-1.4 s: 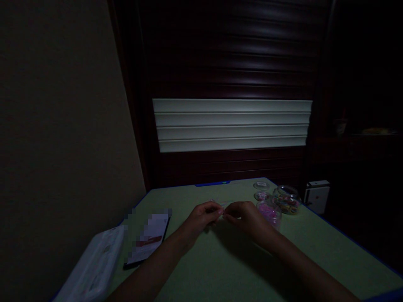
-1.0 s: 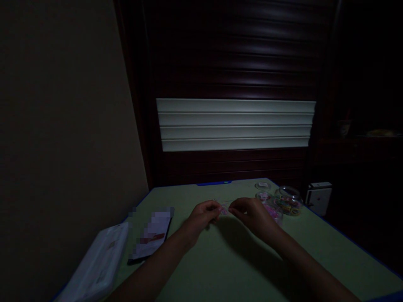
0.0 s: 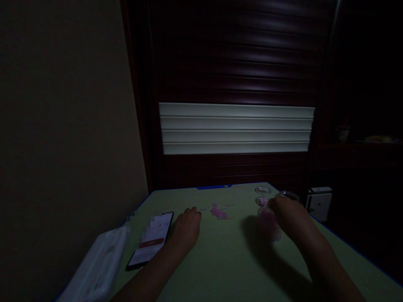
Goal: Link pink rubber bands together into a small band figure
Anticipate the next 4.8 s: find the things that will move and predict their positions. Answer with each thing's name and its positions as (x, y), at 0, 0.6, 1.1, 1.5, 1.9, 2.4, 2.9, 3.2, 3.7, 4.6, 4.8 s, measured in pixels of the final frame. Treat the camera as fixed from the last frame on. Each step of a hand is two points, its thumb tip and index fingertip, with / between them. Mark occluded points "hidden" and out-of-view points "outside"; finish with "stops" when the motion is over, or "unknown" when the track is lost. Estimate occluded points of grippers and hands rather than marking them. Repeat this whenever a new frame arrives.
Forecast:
left hand: (194, 221)/(200, 222) (187, 219)/(193, 219) (194, 217)/(192, 222) (190, 218)/(194, 220) (193, 216)/(194, 220) (190, 218)/(196, 218) (204, 214)/(210, 214) (213, 219)/(221, 217) (219, 223)/(225, 221) stops
right hand: (276, 211)/(271, 212) (278, 212)/(273, 214) (275, 210)/(268, 208) (265, 205)/(265, 211) (262, 206)/(262, 212) (257, 207)/(257, 212) (250, 211)/(249, 217) (246, 214)/(242, 218) (240, 221)/(231, 215) (239, 219)/(233, 222) (239, 219)/(234, 223)

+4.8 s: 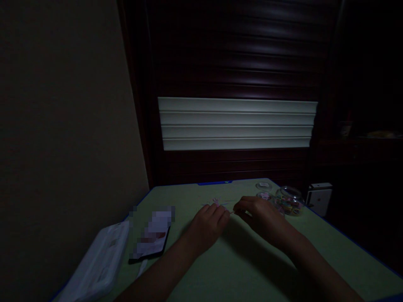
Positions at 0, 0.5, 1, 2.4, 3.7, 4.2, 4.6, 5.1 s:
pink rubber band: (232, 212) (242, 208) hidden hidden hidden hidden hidden hidden
left hand: (222, 218)/(227, 216) (221, 219)/(226, 216) (221, 219)/(226, 215) (197, 208)/(200, 209) (192, 214)/(196, 216) (193, 212)/(196, 215) (195, 212)/(198, 214) (209, 212)/(211, 215)
right hand: (241, 213)/(235, 217) (249, 205)/(250, 212) (276, 201)/(271, 203) (241, 216)/(239, 223) (240, 220)/(238, 225) (240, 220)/(238, 226) (240, 220)/(238, 226) (239, 216)/(234, 220)

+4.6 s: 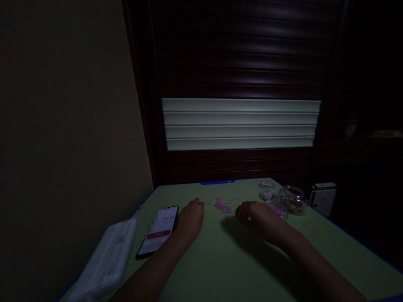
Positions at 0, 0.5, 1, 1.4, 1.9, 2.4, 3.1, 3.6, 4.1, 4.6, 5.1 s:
pink rubber band: hidden hidden (230, 214) (234, 214) (233, 213) (244, 204) hidden hidden hidden hidden hidden
left hand: (199, 211)/(201, 212) (212, 210)/(214, 213) (224, 215)/(225, 216) (226, 218)/(228, 217) (226, 218)/(228, 217) (224, 218)/(228, 216) (223, 219)/(225, 218) (220, 216)/(221, 218) (212, 210)/(214, 214) (217, 212)/(218, 216) (223, 214)/(222, 215)
right hand: (244, 218)/(241, 224) (242, 214)/(237, 218) (240, 217)/(233, 212) (241, 216)/(234, 216) (241, 213)/(238, 220) (254, 204)/(249, 209) (273, 203)/(269, 206) (272, 200)/(264, 201) (247, 209)/(245, 216) (244, 218)/(242, 225) (243, 218)/(242, 225)

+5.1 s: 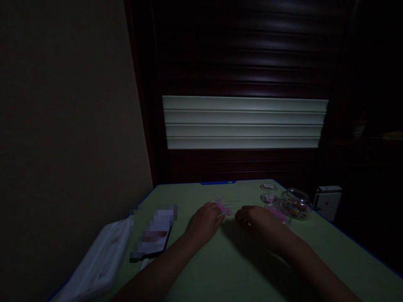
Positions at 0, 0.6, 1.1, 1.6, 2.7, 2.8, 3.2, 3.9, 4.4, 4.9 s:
pink rubber band: hidden hidden hidden hidden hidden hidden (232, 215) (234, 215) (260, 205) hidden
left hand: (223, 216)/(222, 218) (219, 214)/(220, 219) (217, 213)/(218, 218) (216, 213)/(217, 219) (215, 216)/(223, 212) (218, 217)/(226, 212) (222, 218)/(228, 215) stops
right hand: (244, 222)/(242, 229) (243, 221)/(242, 230) (244, 221)/(242, 230) (243, 223)/(243, 231) (243, 216)/(240, 223) (242, 214)/(238, 217) (242, 215)/(234, 213) (244, 213)/(240, 219) (270, 204)/(264, 208) (279, 203)/(279, 211)

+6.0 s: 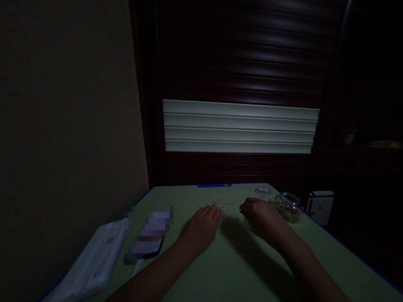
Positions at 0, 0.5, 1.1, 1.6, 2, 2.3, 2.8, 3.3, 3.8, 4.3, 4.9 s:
pink rubber band: hidden hidden hidden hidden hidden hidden hidden (225, 216) (228, 216) (250, 205) hidden
left hand: (214, 218)/(220, 216) (209, 216)/(212, 217) (207, 216)/(212, 216) (207, 218)/(212, 218) (208, 218)/(212, 219) (208, 218)/(212, 218) (211, 216)/(216, 216) (217, 221)/(222, 217) (220, 222)/(224, 222) (219, 222)/(224, 219) (219, 222)/(224, 218)
right hand: (246, 210)/(244, 217) (240, 220)/(238, 229) (239, 219)/(239, 227) (239, 220)/(240, 229) (239, 220)/(239, 228) (239, 220)/(239, 228) (238, 217)/(239, 226) (236, 214)/(230, 215) (236, 216)/(234, 223) (259, 205)/(259, 214) (281, 212)/(280, 218)

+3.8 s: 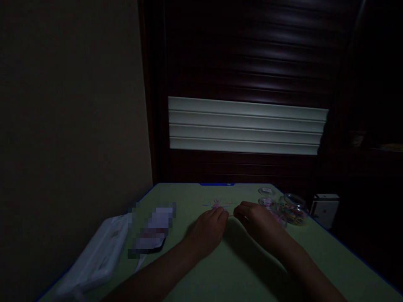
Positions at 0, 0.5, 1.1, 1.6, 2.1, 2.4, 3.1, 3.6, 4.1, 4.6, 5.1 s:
pink rubber band: (231, 216) (254, 206) hidden hidden hidden hidden hidden hidden hidden hidden hidden
left hand: (223, 221)/(227, 221) (222, 221)/(228, 218) (222, 221)/(227, 217) (221, 219)/(226, 217) (214, 215)/(216, 219) (216, 218)/(216, 221) (216, 216)/(215, 220) (212, 214)/(214, 219) (209, 214)/(215, 214) (216, 217)/(225, 212) (221, 218)/(228, 216)
right hand: (240, 216)/(237, 223) (264, 206)/(263, 214) (286, 213)/(284, 219) (272, 205)/(270, 213) (246, 218)/(244, 226) (243, 220)/(242, 229) (242, 220)/(241, 229) (242, 220)/(241, 230) (243, 219)/(241, 229) (239, 215)/(232, 208) (238, 217)/(232, 215)

